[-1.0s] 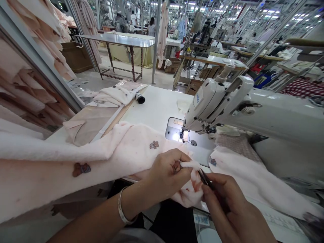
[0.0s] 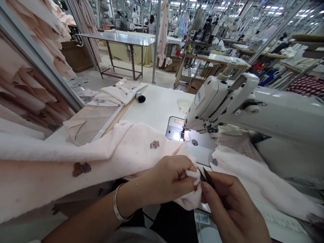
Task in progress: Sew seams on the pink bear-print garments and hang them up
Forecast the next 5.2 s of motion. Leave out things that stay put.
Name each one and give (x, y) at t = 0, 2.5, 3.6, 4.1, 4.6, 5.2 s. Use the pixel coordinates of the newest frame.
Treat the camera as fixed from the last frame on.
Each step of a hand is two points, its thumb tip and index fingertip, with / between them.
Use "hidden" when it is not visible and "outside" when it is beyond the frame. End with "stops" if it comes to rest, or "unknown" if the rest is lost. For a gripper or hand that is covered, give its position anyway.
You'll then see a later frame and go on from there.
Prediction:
pink bear-print garment: (114, 155) (151, 184) (132, 120) (137, 123) (137, 119) (140, 118)
red thread snips: (208, 179) (268, 182) (268, 182) (236, 169) (213, 159) (187, 150)
left hand: (194, 182)/(193, 183) (187, 134)/(185, 117) (181, 120)/(183, 115) (178, 154)/(175, 147) (179, 145)/(177, 144) (181, 142)/(179, 146)

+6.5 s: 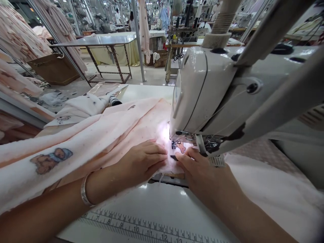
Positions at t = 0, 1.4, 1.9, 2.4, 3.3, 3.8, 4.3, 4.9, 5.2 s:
pink bear-print garment: (104, 138) (107, 136) (117, 134) (96, 141) (100, 141) stops
red thread snips: (175, 158) (176, 160) outside hidden hidden hidden hidden hidden hidden
left hand: (165, 162)/(168, 164) (167, 163)/(171, 165) (164, 168)/(175, 162) (169, 165)/(167, 166) (168, 160)/(168, 159) (168, 158)/(170, 158) (167, 160)/(166, 163) (167, 160)/(166, 164) (165, 159)/(163, 165)
right hand: (189, 163)/(178, 153) (185, 164)/(177, 161) unknown

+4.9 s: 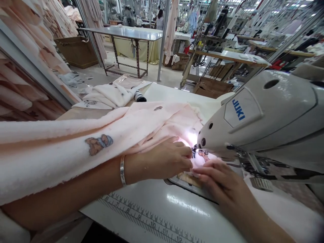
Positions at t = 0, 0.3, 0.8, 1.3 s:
pink bear-print garment: (127, 132) (125, 130) (125, 129) (119, 131)
left hand: (189, 166)/(185, 170) (188, 165)/(183, 170) (194, 158)/(185, 158) (180, 164)/(176, 164)
right hand: (204, 175)/(197, 170) (214, 166)/(207, 164) (207, 164)/(204, 154) unknown

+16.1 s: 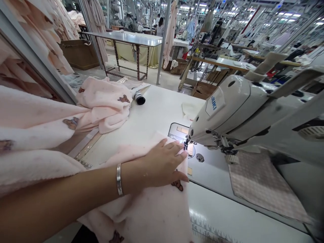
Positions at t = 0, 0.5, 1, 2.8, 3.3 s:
pink bear-print garment: (111, 159) (115, 166) (118, 159) hidden (118, 173)
left hand: (189, 179)/(187, 154) (185, 191)/(186, 176) (180, 208)/(190, 186) unknown

